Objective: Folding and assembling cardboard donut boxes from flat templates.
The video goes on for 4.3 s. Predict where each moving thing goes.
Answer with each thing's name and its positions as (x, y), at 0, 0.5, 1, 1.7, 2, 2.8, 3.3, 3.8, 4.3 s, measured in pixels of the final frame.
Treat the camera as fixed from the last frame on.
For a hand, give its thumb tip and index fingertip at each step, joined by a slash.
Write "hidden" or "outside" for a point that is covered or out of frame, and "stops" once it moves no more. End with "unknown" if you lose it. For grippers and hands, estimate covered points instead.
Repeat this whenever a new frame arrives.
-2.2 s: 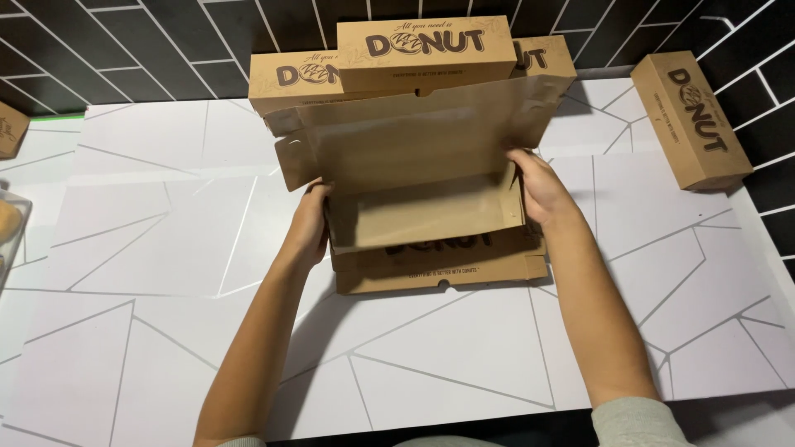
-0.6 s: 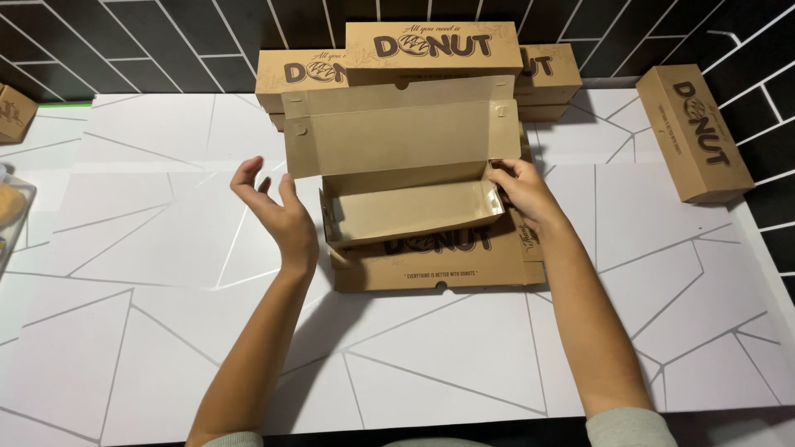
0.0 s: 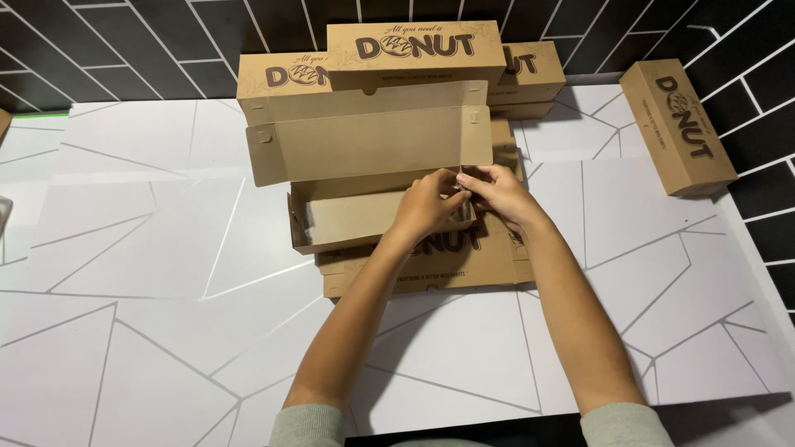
brown cardboard donut box: (375, 176) (375, 182) (374, 181) (373, 183) (374, 181) (389, 170) (398, 172) stops
left hand: (468, 196)/(459, 182) (455, 192)/(453, 193) (458, 194)/(454, 195) (461, 196)/(455, 196) (454, 200)/(457, 189) (443, 202)/(443, 190) (315, 179)/(308, 195) (316, 179)/(310, 186) (320, 186)/(312, 188)
right hand: (450, 178)/(455, 172) (459, 176)/(472, 177) (460, 178)/(474, 176) (464, 182)/(470, 178) (465, 181)/(471, 176) (461, 196)/(472, 193) (474, 184)/(488, 181) stops

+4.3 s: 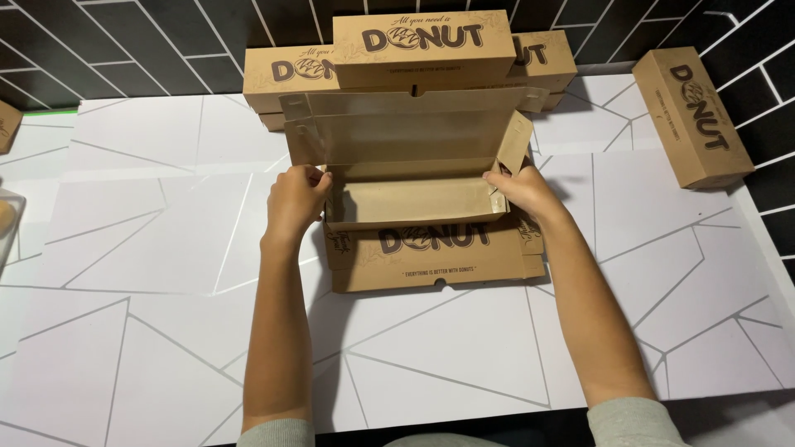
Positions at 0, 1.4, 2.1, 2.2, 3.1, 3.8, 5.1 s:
brown cardboard donut box: (410, 168) (430, 163) (432, 162) (433, 164) (436, 164) (437, 165) (400, 173)
left hand: (327, 180)/(319, 182) (352, 183)/(341, 182) (344, 190)/(344, 201) (343, 190)/(342, 202) (348, 187)/(346, 194) (349, 189)/(343, 188) (404, 176)/(388, 162)
right hand: (477, 179)/(499, 175) (370, 191)/(350, 172) (369, 196)/(349, 173) (370, 199)/(351, 177) (366, 202)/(351, 181) (387, 195)/(369, 178) (499, 145)/(502, 123)

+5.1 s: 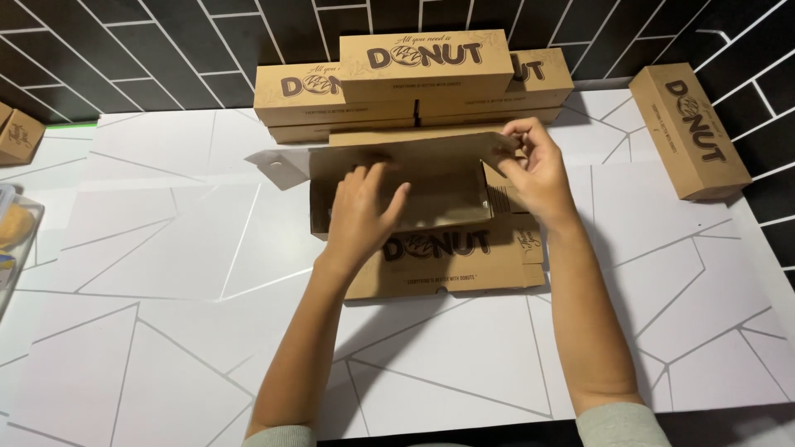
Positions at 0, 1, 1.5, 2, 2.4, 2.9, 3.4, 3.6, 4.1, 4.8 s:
brown cardboard donut box: (402, 184) (352, 197) (354, 196) (352, 201) (350, 200) (349, 200) (349, 199) (347, 194) (347, 196) (338, 191)
left hand: (407, 187)/(391, 173) (429, 196)/(422, 197) (440, 197)/(432, 196) (440, 197)/(435, 196) (435, 193)/(429, 186) (437, 195)/(431, 195) (437, 196)/(432, 192) (435, 192)/(431, 188) (436, 191)/(434, 185) (418, 188)/(415, 186)
right hand: (498, 157)/(501, 136) (451, 189)/(452, 180) (450, 190)/(449, 183) (447, 185)/(446, 179) (448, 189)/(447, 178) (446, 185)/(445, 181) (446, 189)/(445, 180) (448, 194)/(448, 178) (445, 191)/(446, 178) (440, 196)/(426, 165)

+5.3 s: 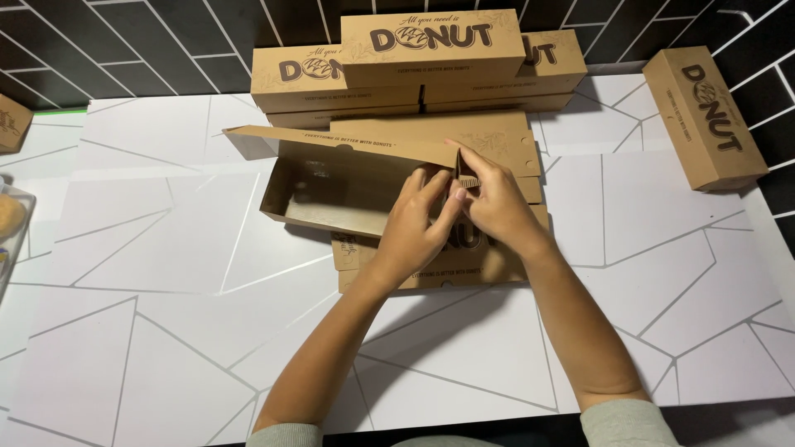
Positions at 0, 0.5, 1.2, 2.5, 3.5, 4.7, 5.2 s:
brown cardboard donut box: (360, 185) (436, 181) (441, 172) (508, 177) (507, 174) (435, 174) (436, 173)
left hand: (462, 195)/(452, 182) (299, 181)/(296, 137) (329, 151)/(333, 140) (428, 182)/(425, 176) (432, 181)/(418, 174) (329, 163)/(334, 137) (332, 171)/(346, 132)
right hand: (456, 187)/(442, 142) (551, 143)/(539, 114) (541, 123)/(576, 86) (440, 183)/(440, 163) (442, 181)/(437, 162) (559, 152)/(551, 113) (547, 160)/(542, 113)

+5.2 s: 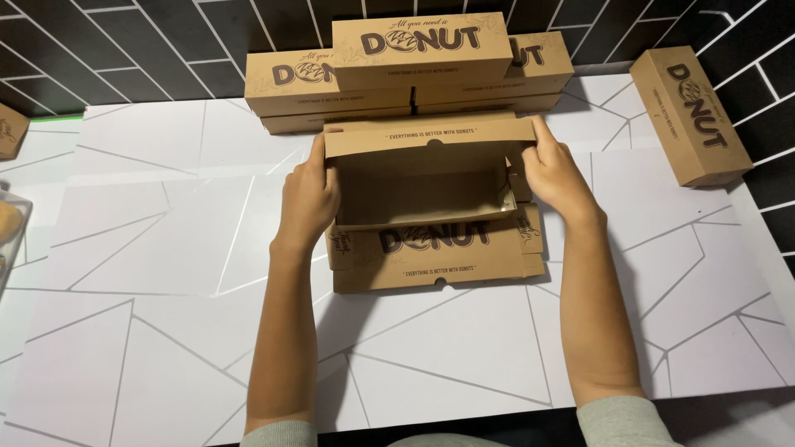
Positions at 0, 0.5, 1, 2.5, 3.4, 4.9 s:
brown cardboard donut box: (426, 173) (433, 179) (426, 183) (426, 186) (424, 186) (429, 150)
left hand: (323, 171)/(337, 134) (348, 154)/(369, 141) (388, 178)/(381, 154) (415, 196)/(409, 157) (380, 177)/(365, 145) (327, 142)/(340, 124)
right hand: (535, 157)/(529, 112) (526, 135)/(499, 141) (457, 168)/(458, 149) (427, 191)/(421, 156) (463, 224)/(476, 137) (538, 113)/(525, 88)

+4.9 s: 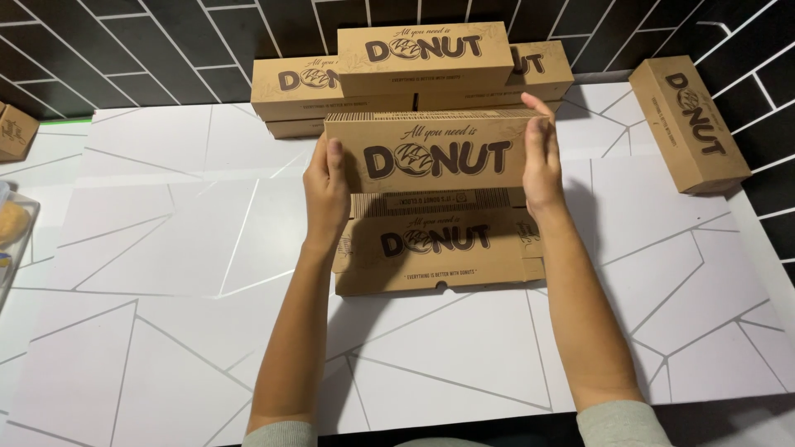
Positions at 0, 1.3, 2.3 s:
brown cardboard donut box: (432, 155) (649, 126) (644, 123)
left hand: (332, 147)/(345, 130) (335, 145)/(338, 127) (367, 242)/(369, 221)
right hand: (539, 121)/(526, 96) (654, 174)/(724, 180) (644, 169)/(708, 166)

